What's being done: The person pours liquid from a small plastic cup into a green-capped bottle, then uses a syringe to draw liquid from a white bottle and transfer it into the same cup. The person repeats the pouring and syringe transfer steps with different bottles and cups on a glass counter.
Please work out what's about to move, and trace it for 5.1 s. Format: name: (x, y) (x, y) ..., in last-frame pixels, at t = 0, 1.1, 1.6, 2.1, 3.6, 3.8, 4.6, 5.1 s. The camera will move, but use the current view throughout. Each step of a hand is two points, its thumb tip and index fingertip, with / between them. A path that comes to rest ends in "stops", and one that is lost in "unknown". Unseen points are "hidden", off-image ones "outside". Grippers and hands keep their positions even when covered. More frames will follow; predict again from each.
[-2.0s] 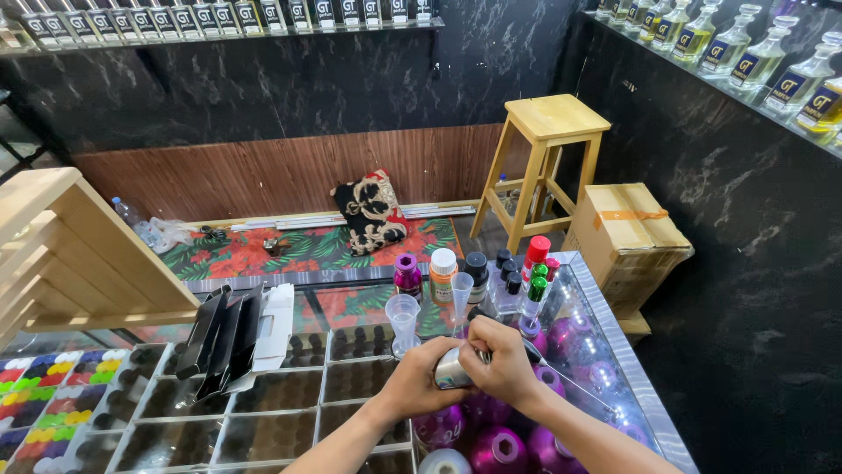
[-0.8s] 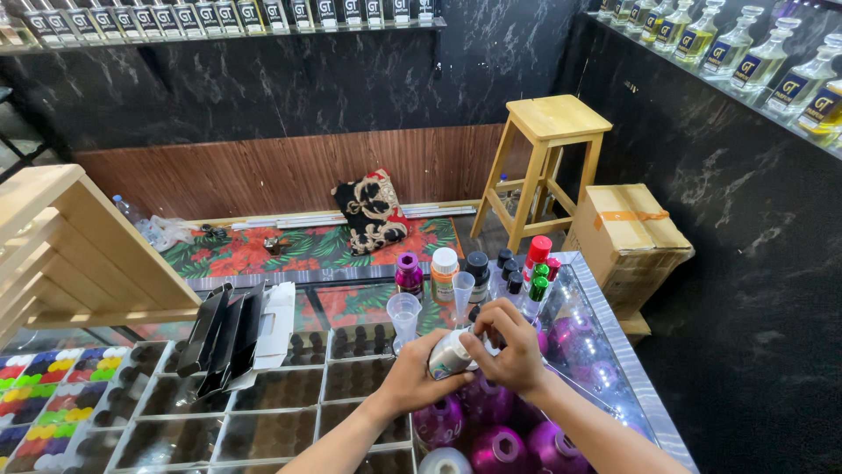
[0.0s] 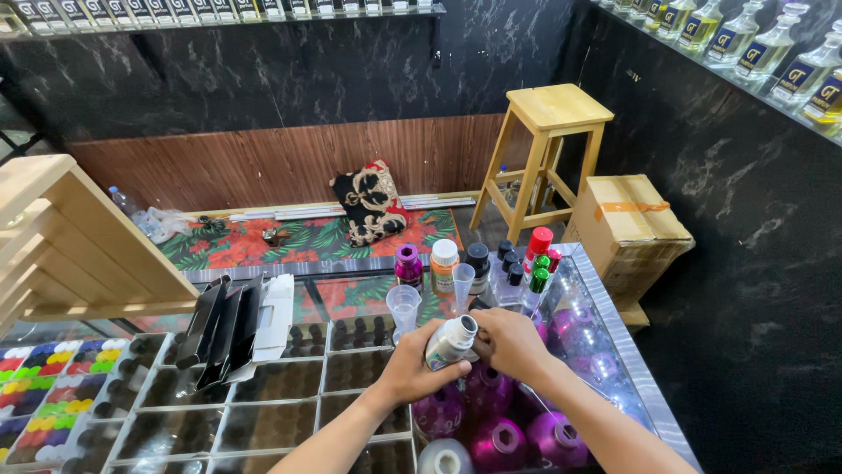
clear syringe with long needle: hidden (490, 306) (509, 299) (541, 281) (523, 297) (525, 297) (527, 297) (530, 288)
left hand: (469, 365)/(463, 333) (473, 367)/(464, 332) (467, 365)/(463, 326) (468, 370)/(462, 343) (470, 380)/(470, 345) stops
right hand: (474, 341)/(482, 337) (498, 306)/(502, 303) (522, 286)/(511, 274) (562, 273)/(546, 257) (546, 268)/(522, 285) (549, 266)/(523, 287) (558, 265)/(526, 289) (543, 261)/(533, 264)

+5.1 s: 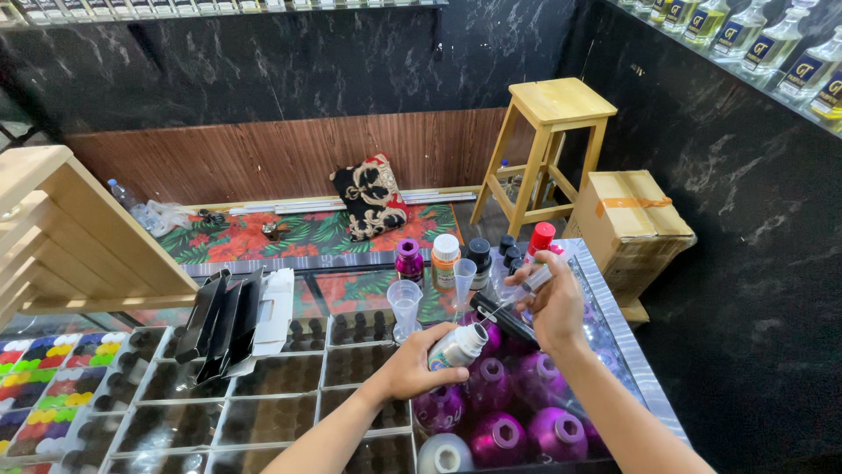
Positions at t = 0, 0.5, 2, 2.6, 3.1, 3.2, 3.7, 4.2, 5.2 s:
white bottle with label: (457, 348) (448, 345) (451, 361) stops
clear syringe with long needle: (531, 283) (554, 286) (486, 290) (494, 288) (493, 286) (491, 286) (500, 289) (546, 270) (522, 270)
small narrow plastic measuring cup: (463, 283) (463, 283) (463, 283) (463, 283) (463, 283) (463, 283) (443, 323) (433, 329) (413, 349)
larger wide plastic measuring cup: (404, 307) (404, 307) (404, 307) (404, 304) (390, 296) (385, 295) (372, 304) stops
left hand: (468, 374)/(467, 345) (463, 373)/(463, 336) (469, 398)/(469, 342) (440, 325)/(440, 340) (423, 328)/(417, 331) (428, 330)/(418, 326) (440, 335)/(431, 326) (431, 342)/(417, 345) (430, 325)/(420, 338)
right hand: (545, 256)/(534, 259) (572, 252)/(554, 256) (488, 297)/(473, 289) (497, 293)/(479, 287) (496, 293)/(478, 286) (494, 295)/(476, 288) (507, 285)/(487, 277) (568, 255)/(555, 243) (537, 263)/(565, 235)

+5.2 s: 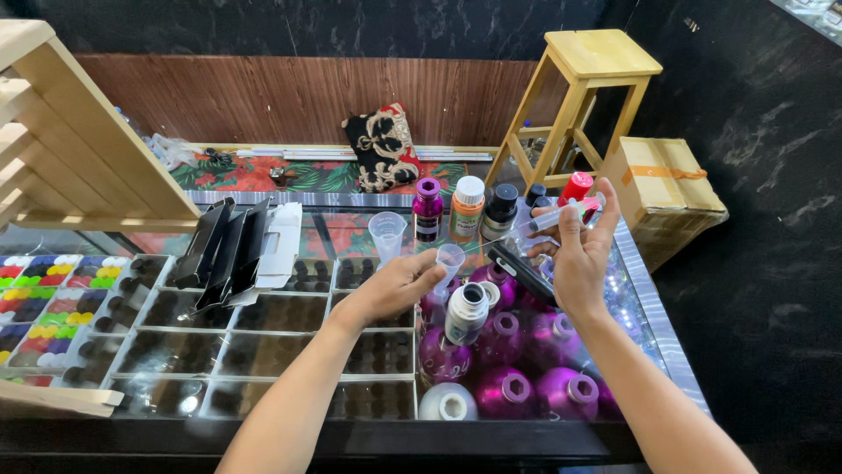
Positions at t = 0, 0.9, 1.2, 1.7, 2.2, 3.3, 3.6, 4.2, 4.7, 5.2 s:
left hand: (445, 269)/(432, 282) (444, 268)/(423, 286) (445, 267)/(422, 285) (445, 267)/(420, 286) (444, 267)/(424, 284) (446, 267)/(443, 263) (443, 284)/(424, 268) (472, 350)/(466, 309) (460, 334)/(436, 309) (456, 335)/(432, 306)
right hand: (572, 211)/(606, 182) (574, 211)/(596, 184) (572, 211)/(591, 185) (574, 211)/(589, 186) (575, 211)/(588, 187) (591, 209)/(594, 192) (591, 208)/(597, 193) (591, 206)/(598, 191) (599, 205)/(607, 188) (601, 207)/(605, 190)

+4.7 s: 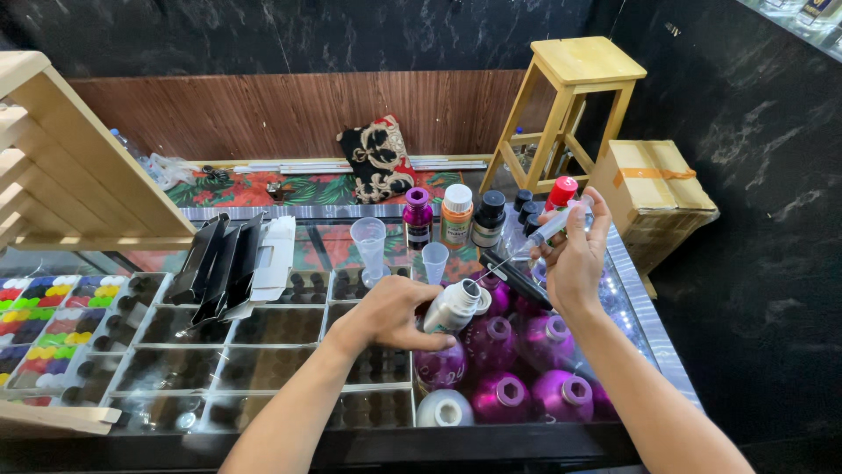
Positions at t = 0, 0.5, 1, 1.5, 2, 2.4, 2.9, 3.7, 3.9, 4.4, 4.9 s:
clear syringe with long needle: (549, 229) (549, 229) (564, 232) (499, 270) hidden hidden hidden (540, 302) stops
small translucent bottle plug: hidden hidden hidden hidden hidden hidden (465, 275) (449, 293) stops
left hand: (452, 340)/(428, 316) (449, 341)/(424, 313) (453, 339)/(427, 312) (459, 340)/(435, 313) (461, 343)/(438, 313) (462, 344)/(437, 313) (457, 341)/(435, 314) (447, 288)/(458, 308) (447, 288)/(446, 315) (451, 285)/(456, 298) (453, 287)/(459, 302)
right hand: (583, 208)/(590, 191) (584, 210)/(588, 193) (599, 208)/(598, 196) (481, 270)/(475, 253) (469, 290)/(489, 298) (469, 291)/(494, 305) (463, 290)/(469, 269) (459, 288)/(443, 284) (459, 289)/(442, 271) (458, 289)/(434, 280) (456, 289)/(435, 284)

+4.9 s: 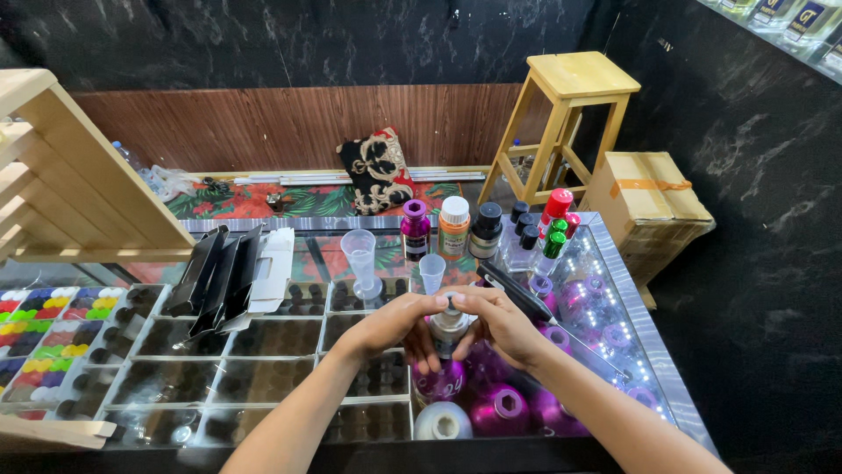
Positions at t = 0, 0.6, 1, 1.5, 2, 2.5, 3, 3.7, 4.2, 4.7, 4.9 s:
white bottle with label: (449, 329) (449, 330) (448, 330) (468, 310) (471, 265) (461, 258) stops
small narrow plastic measuring cup: (432, 274) (432, 274) (432, 274) (432, 274) (432, 274) (432, 280) (450, 290) (457, 286) (457, 286) (447, 300) (453, 297)
larger wide plastic measuring cup: (360, 261) (360, 261) (360, 261) (360, 261) (360, 261) (360, 261) (360, 261) (360, 263) (433, 281) (448, 312) (446, 319)
small translucent bottle plug: (451, 302) (449, 302) (451, 303) (483, 280) (491, 247) (466, 239) stops
left hand: (450, 298)/(457, 313) (448, 302)/(460, 315) (448, 303)/(458, 316) (442, 327)/(420, 334) (414, 325)/(383, 334) (434, 311)/(422, 289) (430, 318)/(404, 327) (388, 289)/(345, 288) (420, 302)/(389, 294) (433, 338)/(405, 315) (435, 341)/(405, 318)
right hand: (454, 300)/(433, 295) (452, 300)/(432, 294) (456, 307)/(428, 296) (459, 324)/(452, 274) (464, 279)/(489, 237) (459, 275)/(484, 234) (436, 303)/(453, 286) (445, 300)/(461, 278) (446, 303)/(466, 272) (437, 331)/(445, 298) (435, 333)/(442, 308)

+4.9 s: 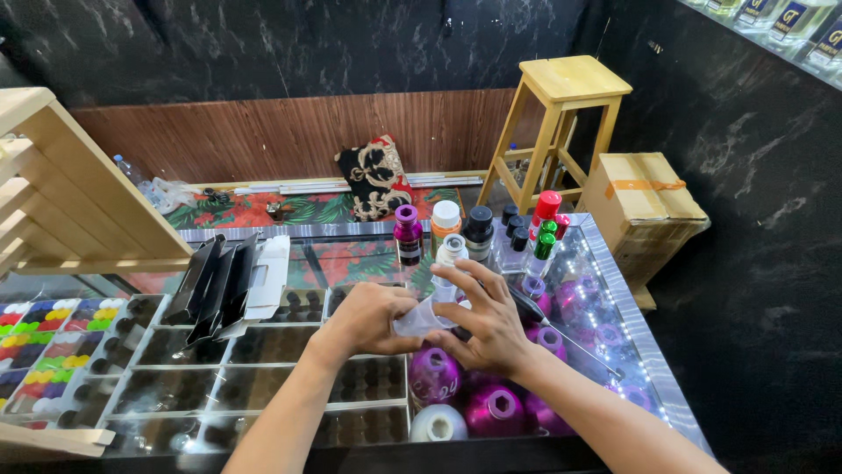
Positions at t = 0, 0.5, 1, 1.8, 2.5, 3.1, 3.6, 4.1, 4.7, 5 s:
small narrow plastic measuring cup: (442, 300) (451, 295) (446, 286) (444, 287) (488, 258) (482, 262) (479, 267) (477, 268) (466, 273) (465, 274)
larger wide plastic measuring cup: (418, 317) (421, 315) (412, 306) (414, 301) (423, 303) stops
left hand: (428, 344)/(398, 322) (429, 345)/(400, 324) (424, 336)/(401, 319) (426, 331)/(402, 319) (445, 336)/(421, 324) (454, 338)/(429, 315) (449, 323)/(438, 290) (433, 322)/(431, 297) (444, 330)/(431, 307) (444, 332)/(430, 308)
right hand: (425, 335)/(433, 311) (445, 325)/(459, 315) (481, 265)/(492, 276) (437, 304)/(466, 278) (488, 268)/(481, 243) (471, 271)/(486, 248) (471, 269)/(478, 253) (471, 269)/(475, 255) (471, 273)/(468, 263) (472, 273)/(468, 262)

